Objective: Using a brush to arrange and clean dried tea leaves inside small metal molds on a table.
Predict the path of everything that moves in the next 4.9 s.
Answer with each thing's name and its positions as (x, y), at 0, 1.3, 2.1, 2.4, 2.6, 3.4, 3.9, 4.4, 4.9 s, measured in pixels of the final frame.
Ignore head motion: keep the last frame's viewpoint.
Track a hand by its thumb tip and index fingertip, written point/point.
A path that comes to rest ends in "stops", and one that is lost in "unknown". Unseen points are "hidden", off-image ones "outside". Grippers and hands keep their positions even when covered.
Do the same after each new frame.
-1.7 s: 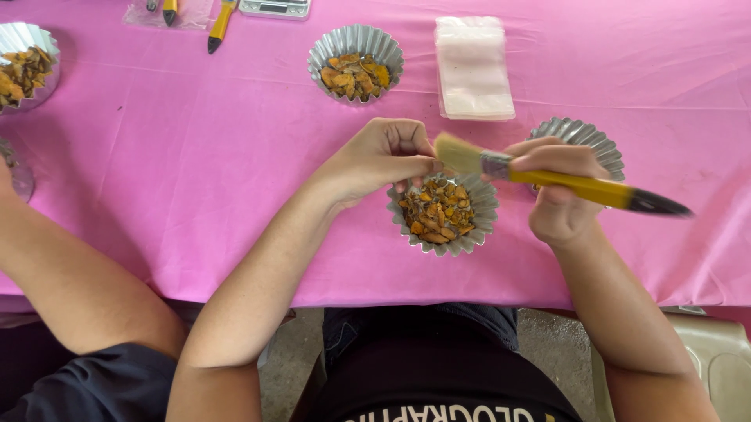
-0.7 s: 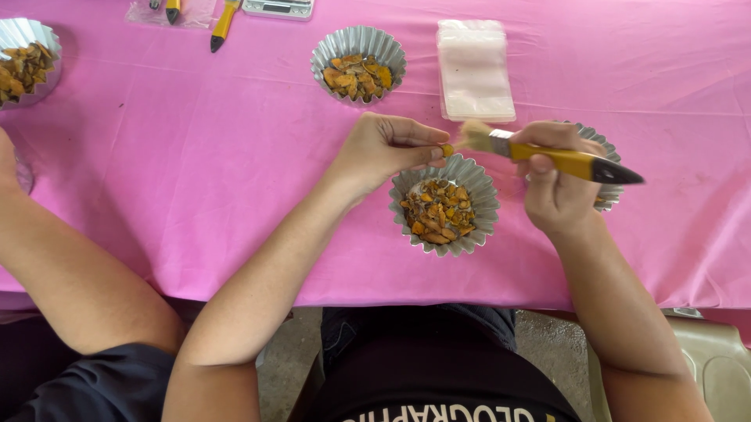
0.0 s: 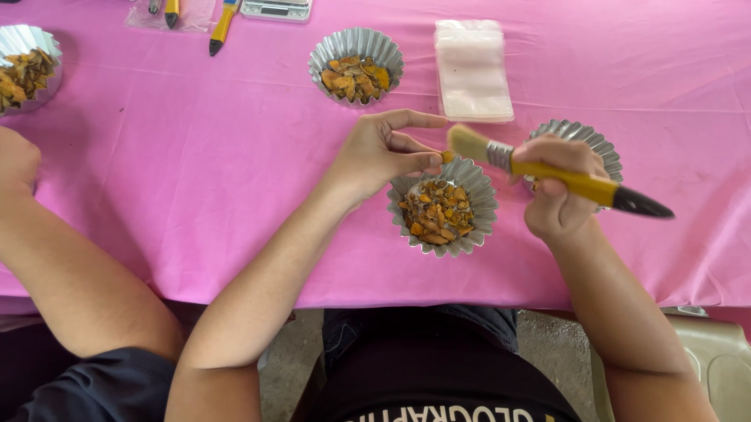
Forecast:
yellow-handled paintbrush: (559, 177) (563, 177) (515, 181) (529, 191) (542, 173) (536, 164) (588, 147) outside (733, 152)
left hand: (439, 163)/(445, 125) (438, 161)/(445, 124) (435, 161)/(443, 126) (438, 161)/(447, 123) (440, 160)/(446, 122) (439, 170)/(449, 134) (445, 164)/(456, 138) (567, 163)/(571, 170) (501, 153)/(505, 171)
right hand: (547, 183)/(511, 147) (558, 194)/(516, 148) (497, 195)/(477, 165) (521, 210)/(486, 169) (518, 185)/(496, 151) (523, 173)/(496, 151) (580, 147)/(564, 118) outside (731, 197)/outside

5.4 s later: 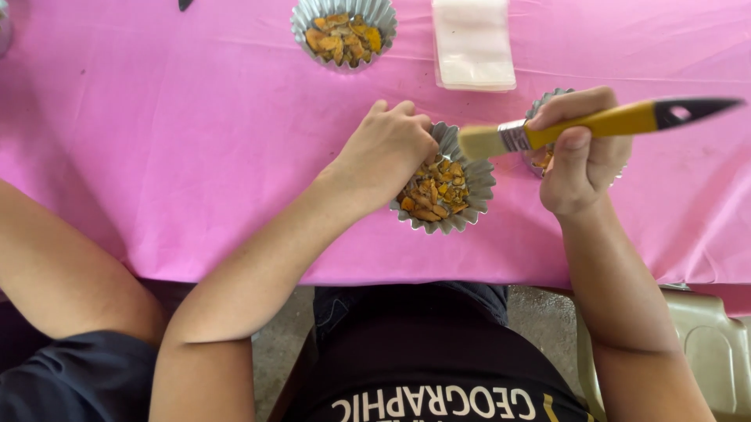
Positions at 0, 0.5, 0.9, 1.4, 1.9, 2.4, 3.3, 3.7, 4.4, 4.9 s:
yellow-handled paintbrush: (593, 125) (543, 113) (553, 116) (584, 139) (564, 165) (552, 169) (548, 165) (541, 164) (565, 151) (570, 167)
jagged brown dried slice: hidden hidden hidden (439, 148) (445, 140) (444, 129) (446, 136) (443, 133) (447, 127) (445, 120)
left hand: (427, 169)/(417, 169) (418, 193)/(445, 167) (417, 165)/(430, 165) (431, 165)/(447, 153) (439, 147)/(445, 135) (442, 123)/(444, 123) (440, 121)/(435, 123) stops
right hand: (577, 129)/(544, 122) (533, 115)/(503, 124) (540, 117)/(514, 121) (573, 145)/(549, 127) (540, 167)/(527, 143) (530, 167)/(511, 159) (532, 172)/(515, 140) (522, 170)/(501, 149) (550, 155)/(520, 134) (553, 170)/(532, 140)

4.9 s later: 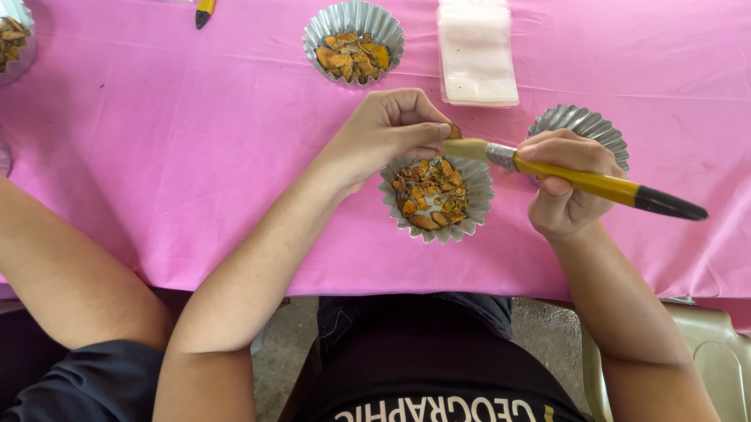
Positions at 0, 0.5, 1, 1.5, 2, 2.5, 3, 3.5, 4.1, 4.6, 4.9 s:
yellow-handled paintbrush: (575, 179) (578, 174) (567, 177) (580, 172) (568, 178) (563, 134) (567, 103) (571, 172) (559, 167) (558, 147) (546, 150)
jagged brown dried slice: (453, 132) (454, 133) (455, 133) (454, 135) (454, 137) (454, 121) (479, 129) (469, 121) (458, 93) (446, 81) (452, 90)
left hand: (451, 131)/(446, 132) (452, 131)/(445, 134) (450, 130)/(447, 127) (449, 132)/(441, 134) (452, 132)/(443, 136) (449, 121)/(443, 116) (472, 141)/(474, 96) (464, 123)/(462, 120) (452, 100)/(450, 92) (437, 86)/(436, 78) (445, 95)/(444, 86)
right hand: (558, 182)/(537, 152) (566, 177)/(552, 145) (547, 178)/(522, 161) (569, 175)/(556, 143) (548, 174)/(528, 164) (547, 158)/(523, 153) (492, 129)/(517, 142) (571, 204)/(530, 128) (536, 154)/(501, 140) (525, 146)/(510, 121) (523, 150)/(510, 123)

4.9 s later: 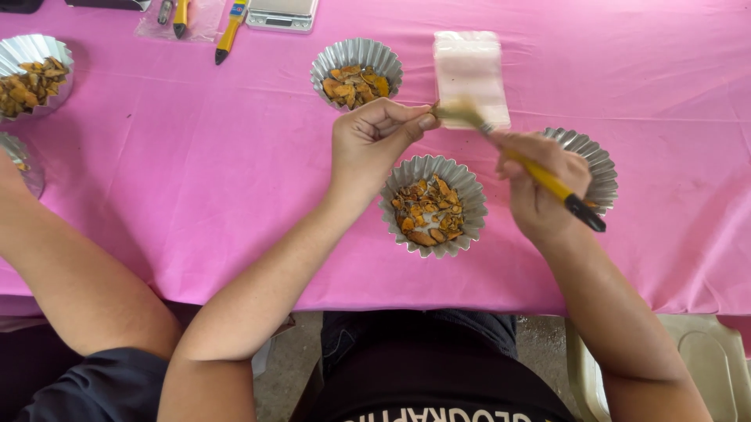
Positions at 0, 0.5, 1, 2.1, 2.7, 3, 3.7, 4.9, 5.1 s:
yellow-handled paintbrush: (528, 165) (535, 122) (521, 134) (537, 157) (513, 152) (487, 193) (528, 164) (539, 136) (519, 119)
jagged brown dried slice: (439, 113) (440, 109) (469, 146) (436, 119) (432, 115) (433, 117) (441, 137) (447, 131) (457, 147)
left hand: (433, 117)/(431, 109) (427, 113)/(428, 104) (460, 150)/(462, 139) (431, 126)/(433, 113) (427, 122)/(431, 106) (428, 121)/(430, 108) (430, 135)/(437, 126) (439, 136)/(444, 99) (450, 151)/(459, 116)
right hand: (506, 165)/(495, 141) (517, 138)/(494, 116) (483, 148)/(492, 161) (525, 151)/(521, 143) (499, 147)/(496, 139) (467, 193)/(462, 191) (510, 160)/(499, 154) (522, 147)/(500, 137) (471, 147)/(476, 144)

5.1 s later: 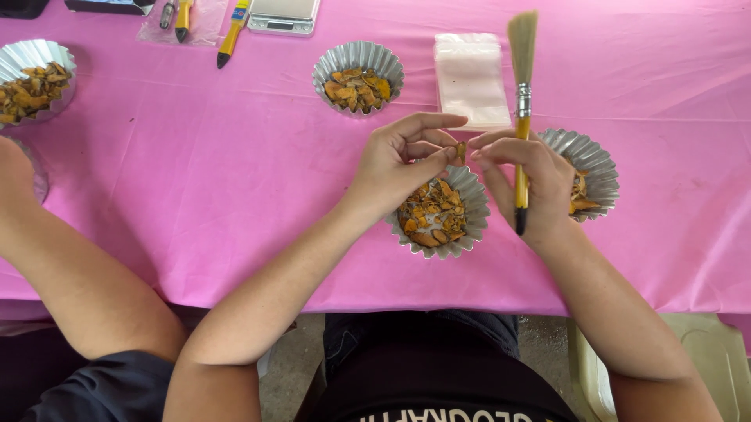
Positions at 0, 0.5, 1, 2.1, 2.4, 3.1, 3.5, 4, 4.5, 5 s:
yellow-handled paintbrush: (522, 125) (538, 134) (517, 178) (548, 168) (542, 163) (552, 169) (547, 171) (529, 189) (545, 141) outside
jagged brown dried slice: (461, 152) (453, 134) (432, 121) (440, 136) (440, 138) (443, 140) (444, 143) (437, 143) (447, 144) hidden
left hand: (454, 156)/(462, 122) (445, 141)/(447, 132) (427, 126)/(431, 117) (438, 132)/(440, 124) (438, 133)/(440, 126) (443, 136)/(445, 130) (441, 145)/(445, 141) (440, 142)/(444, 138) (448, 142)/(449, 137) (567, 157)/(573, 173)
right hand: (475, 153)/(480, 150) (528, 166)/(522, 115) (506, 176)/(476, 157) (539, 182)/(509, 146) (534, 172)/(507, 140) (538, 181)/(509, 146) (533, 179)/(504, 142) (528, 213)/(497, 170) (529, 139)/(510, 125) outside

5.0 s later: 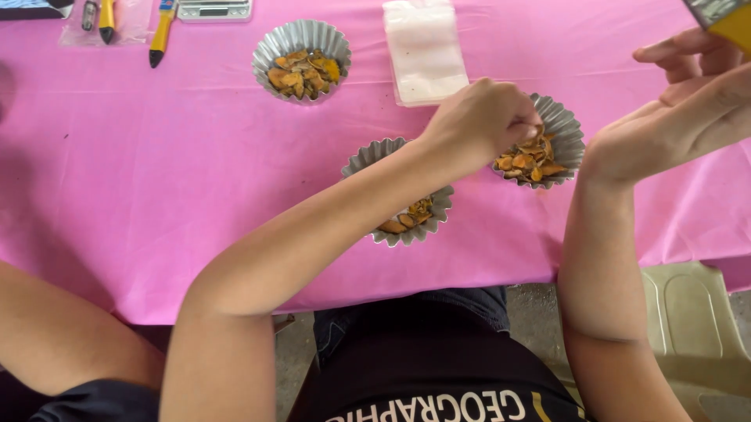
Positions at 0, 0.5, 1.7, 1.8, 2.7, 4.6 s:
yellow-handled paintbrush: (733, 21) (728, 24) (526, 158) (510, 171) (520, 157) (678, 272)
fluted metal mold with dried slices: (536, 141) (530, 140) (472, 147) stops
left hand: (527, 124)/(535, 139) (490, 162)/(467, 172) (367, 185)/(375, 184) (362, 188)/(388, 176) (375, 180)/(374, 188) (380, 156)/(382, 147)
right hand: outside/(740, 27) outside/(720, 47) (513, 167)/(493, 137) (487, 183)/(464, 156) (507, 164)/(485, 136) (728, 322)/(681, 270)

